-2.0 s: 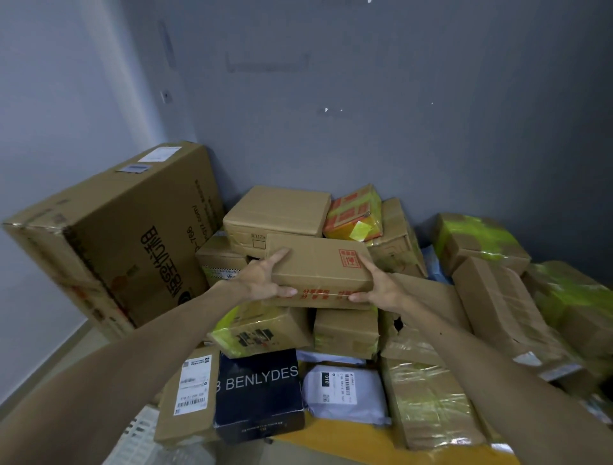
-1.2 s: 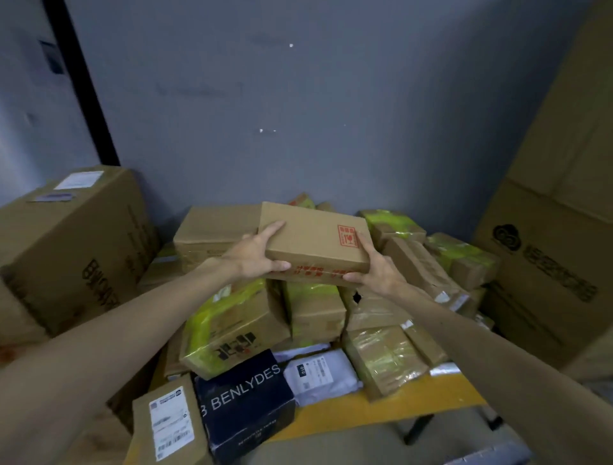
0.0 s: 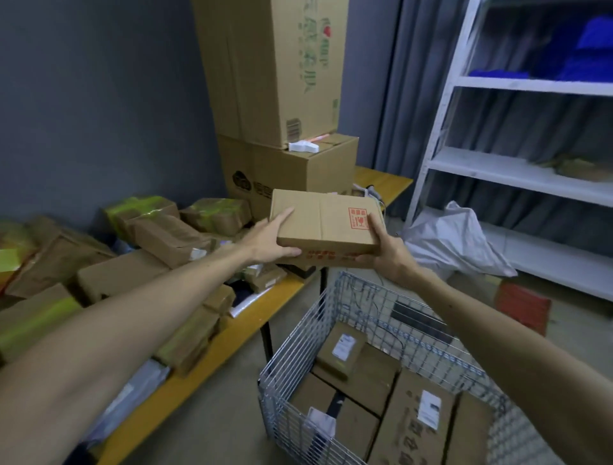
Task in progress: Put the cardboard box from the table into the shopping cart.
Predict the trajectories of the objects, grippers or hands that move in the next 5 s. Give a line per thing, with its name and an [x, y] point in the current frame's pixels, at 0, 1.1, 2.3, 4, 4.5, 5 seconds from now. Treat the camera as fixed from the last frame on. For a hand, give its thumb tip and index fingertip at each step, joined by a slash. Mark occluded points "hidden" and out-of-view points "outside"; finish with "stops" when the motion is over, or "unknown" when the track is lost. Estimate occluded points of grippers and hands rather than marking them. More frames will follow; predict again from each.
small cardboard box with red stamp: [326, 226] [394, 298] [387, 362] [373, 359] [373, 347] [373, 347]
left hand: [301, 250]/[291, 206] [370, 307]/[376, 280] [365, 361]/[372, 339] [349, 379]/[360, 354] [352, 344]/[361, 327] [356, 290]/[364, 273]
right hand: [358, 260]/[373, 212] [409, 329]/[431, 300] [390, 389]/[397, 386] unknown

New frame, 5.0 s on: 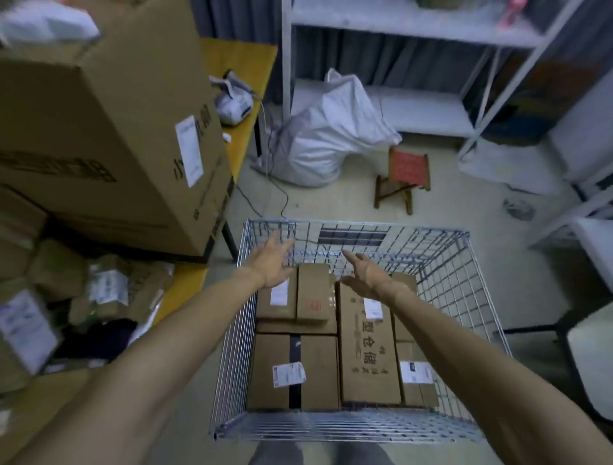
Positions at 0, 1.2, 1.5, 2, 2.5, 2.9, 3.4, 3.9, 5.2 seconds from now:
left hand: [293, 269]/[292, 237] outside unknown
right hand: [342, 275]/[345, 246] [32, 328]/[37, 225] unknown

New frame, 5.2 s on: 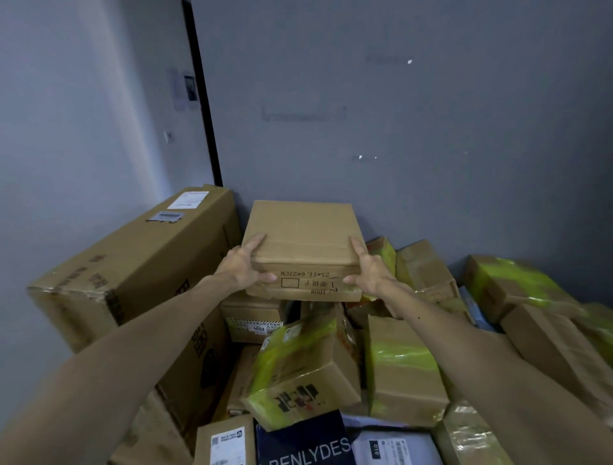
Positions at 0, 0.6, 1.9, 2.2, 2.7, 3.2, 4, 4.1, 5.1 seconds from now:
plain square cardboard box: [304, 246] [359, 259] hidden hidden outside outside outside outside outside
left hand: [276, 278]/[262, 233] [305, 309]/[295, 244] unknown
right hand: [343, 280]/[355, 234] [402, 335]/[434, 274] unknown

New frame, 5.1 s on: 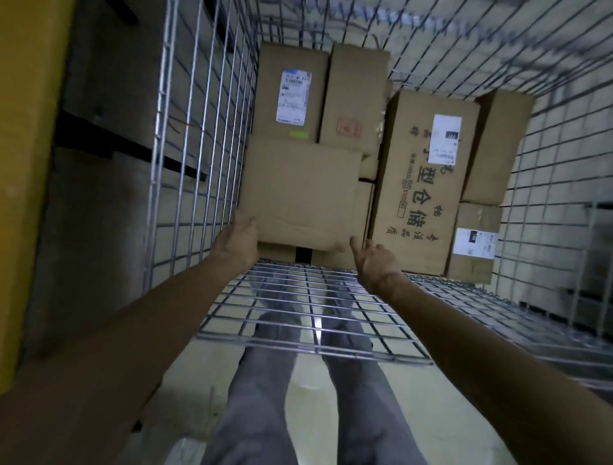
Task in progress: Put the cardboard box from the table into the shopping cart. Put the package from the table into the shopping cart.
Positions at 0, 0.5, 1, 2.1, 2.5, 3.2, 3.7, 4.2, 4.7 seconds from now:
left hand: [246, 248]/[251, 221] [175, 202]/[177, 149] unknown
right hand: [363, 265]/[355, 235] [404, 222]/[393, 133] unknown

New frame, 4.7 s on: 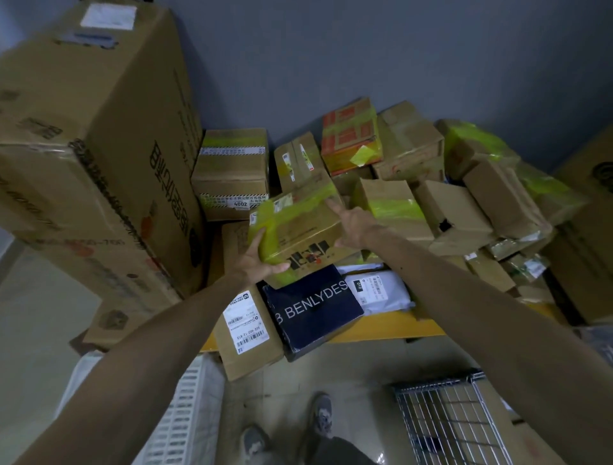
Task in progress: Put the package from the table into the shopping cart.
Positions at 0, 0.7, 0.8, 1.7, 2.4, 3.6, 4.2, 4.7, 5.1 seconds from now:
cardboard package with yellow tape and black print: [302, 230] [301, 231] [304, 233] [452, 182] outside outside outside outside outside
left hand: [293, 266]/[265, 227] [290, 261]/[263, 216] [294, 264]/[265, 218] [438, 224]/[438, 151] outside outside outside outside outside
right hand: [336, 247]/[330, 195] [347, 255]/[343, 208] [354, 260]/[350, 211] [514, 254]/[551, 199] outside outside outside outside outside

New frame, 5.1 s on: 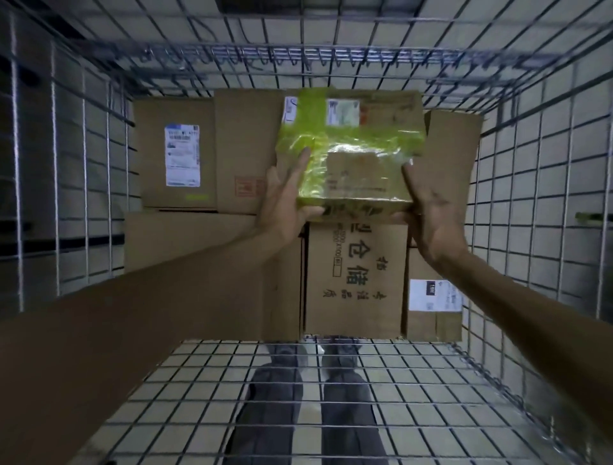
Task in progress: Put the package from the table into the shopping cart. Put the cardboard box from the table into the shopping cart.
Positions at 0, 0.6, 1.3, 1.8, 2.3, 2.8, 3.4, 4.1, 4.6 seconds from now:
cardboard package with yellow tape and black print: [351, 153] [347, 137] [350, 143] [350, 143] [350, 143] [350, 143] hidden hidden hidden
left hand: [318, 208]/[303, 146] [314, 199]/[306, 142] [287, 234]/[303, 168] unknown
right hand: [401, 209]/[399, 177] [382, 191]/[388, 167] [419, 248]/[412, 186] unknown

